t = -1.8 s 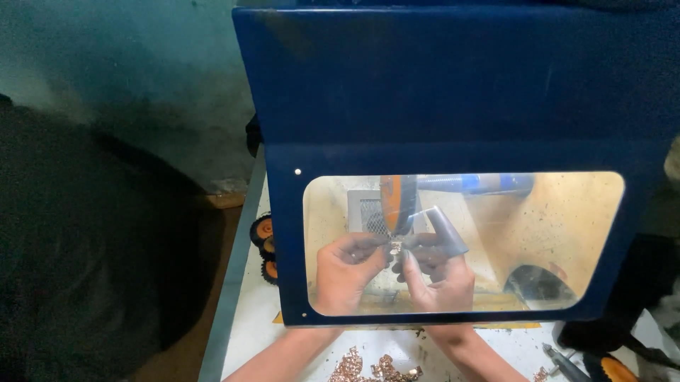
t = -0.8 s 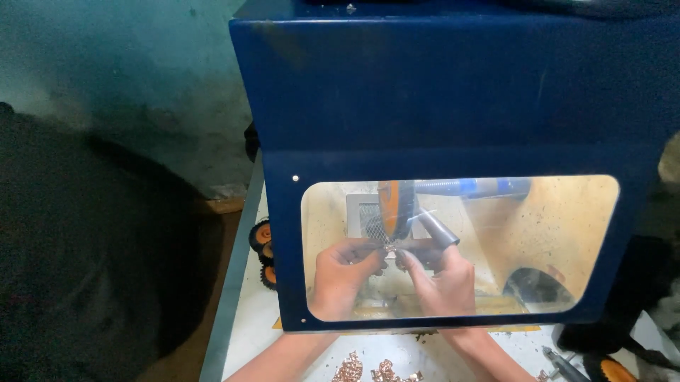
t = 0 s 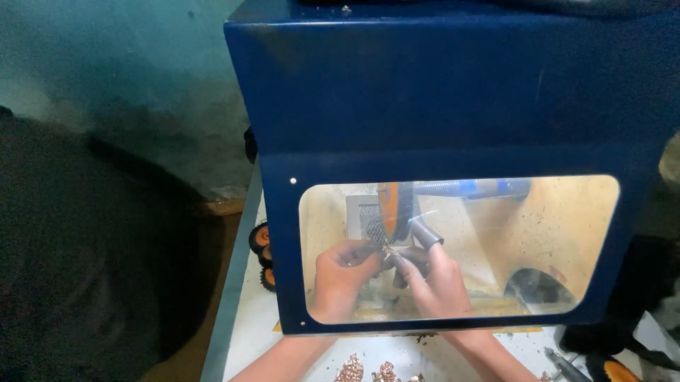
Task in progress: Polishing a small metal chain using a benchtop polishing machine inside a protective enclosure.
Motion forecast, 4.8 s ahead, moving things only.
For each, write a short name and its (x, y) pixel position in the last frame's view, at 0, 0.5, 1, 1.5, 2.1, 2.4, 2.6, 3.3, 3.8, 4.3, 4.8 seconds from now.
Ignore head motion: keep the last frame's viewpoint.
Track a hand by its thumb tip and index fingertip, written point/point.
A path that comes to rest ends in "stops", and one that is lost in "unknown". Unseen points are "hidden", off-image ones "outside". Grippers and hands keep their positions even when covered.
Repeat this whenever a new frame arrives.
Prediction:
left hand: (383, 253)/(382, 243) (385, 255)/(383, 243) (384, 258)/(388, 244) (385, 254)/(382, 238) (388, 238)/(374, 223) (389, 239)/(374, 224) (390, 242)/(372, 226) (397, 260)/(375, 229) (393, 238)/(373, 225) (390, 241)/(368, 225) (393, 257)/(365, 223)
right hand: (400, 257)/(413, 222) (403, 258)/(411, 219) (411, 266)/(414, 224) (397, 260)/(411, 236) (397, 251)/(419, 228) (399, 251)/(414, 232) (398, 254)/(424, 221) (402, 262)/(444, 213) (399, 254)/(430, 216) (399, 256)/(426, 220) (402, 266)/(437, 221)

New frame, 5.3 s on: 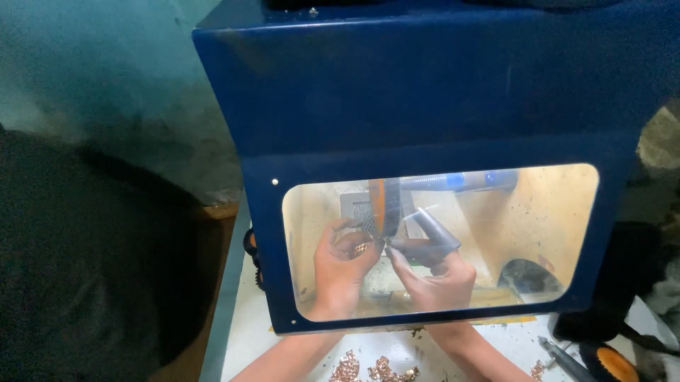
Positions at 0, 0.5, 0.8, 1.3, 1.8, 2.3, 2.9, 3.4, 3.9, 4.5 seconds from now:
left hand: (382, 241)/(358, 220) (380, 237)/(359, 224) (381, 244)/(355, 222) (384, 252)/(356, 219) (383, 235)/(358, 219) (382, 236)/(360, 220) (383, 248)/(357, 222) (387, 256)/(365, 219) (385, 236)/(359, 218) (386, 237)/(363, 219)
right hand: (389, 253)/(420, 214) (388, 252)/(417, 212) (387, 257)/(419, 213) (393, 261)/(424, 214) (388, 250)/(414, 216) (390, 249)/(422, 207) (390, 262)/(428, 210) (396, 260)/(433, 208) (390, 252)/(428, 207) (392, 249)/(416, 216)

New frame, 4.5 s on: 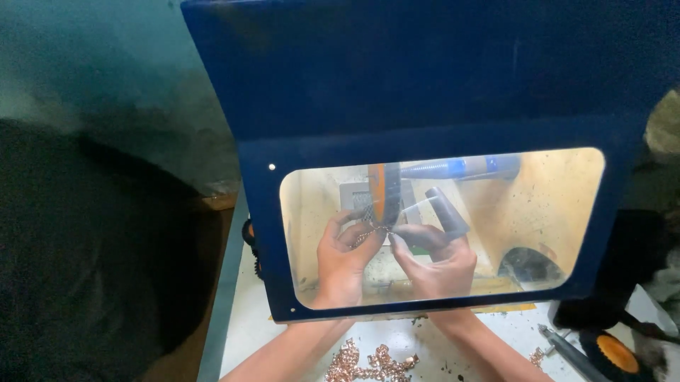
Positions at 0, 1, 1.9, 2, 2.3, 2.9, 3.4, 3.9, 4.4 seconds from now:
small gold metal chain: (381, 228) (387, 240) (383, 233) (383, 229) (390, 237) (386, 231) (386, 231) (389, 234) (393, 238)
left hand: (386, 227)/(362, 209) (388, 243)/(387, 233) (388, 227)/(378, 223) (387, 232)/(382, 227) (389, 244)/(388, 235) (385, 232)/(384, 228) (395, 228)/(388, 225) (391, 242)/(384, 229) (393, 246)/(384, 231)
right hand: (392, 238)/(416, 205) (395, 248)/(437, 196) (385, 239)/(421, 200) (392, 242)/(431, 197) (398, 247)/(435, 198) (396, 243)/(429, 198) (381, 234)/(412, 204) (386, 241)/(415, 204) (395, 244)/(421, 206)

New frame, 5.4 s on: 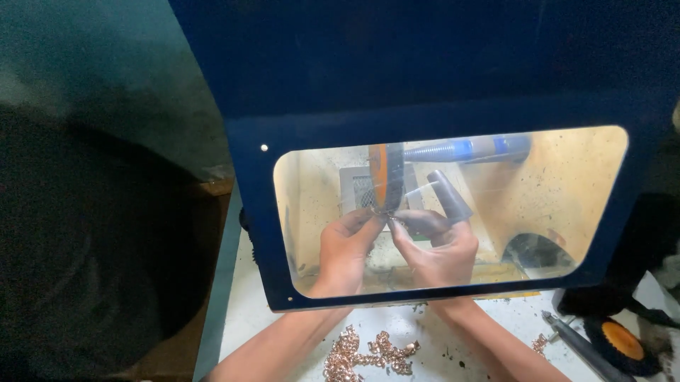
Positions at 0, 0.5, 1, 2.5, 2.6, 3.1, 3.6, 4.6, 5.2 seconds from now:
left hand: (390, 211)/(380, 207) (394, 233)/(383, 218) (393, 226)/(384, 216) (395, 235)/(387, 220) (392, 229)/(384, 217) (388, 212)/(384, 207) (395, 231)/(387, 215) (392, 227)/(382, 212) (388, 208)/(380, 205)
right hand: (374, 216)/(417, 182) (381, 230)/(415, 193) (388, 223)/(418, 203) (395, 229)/(424, 190) (399, 225)/(424, 194) (374, 216)/(408, 190) (379, 220)/(414, 191) (378, 216)/(409, 196) (378, 215)/(409, 205)

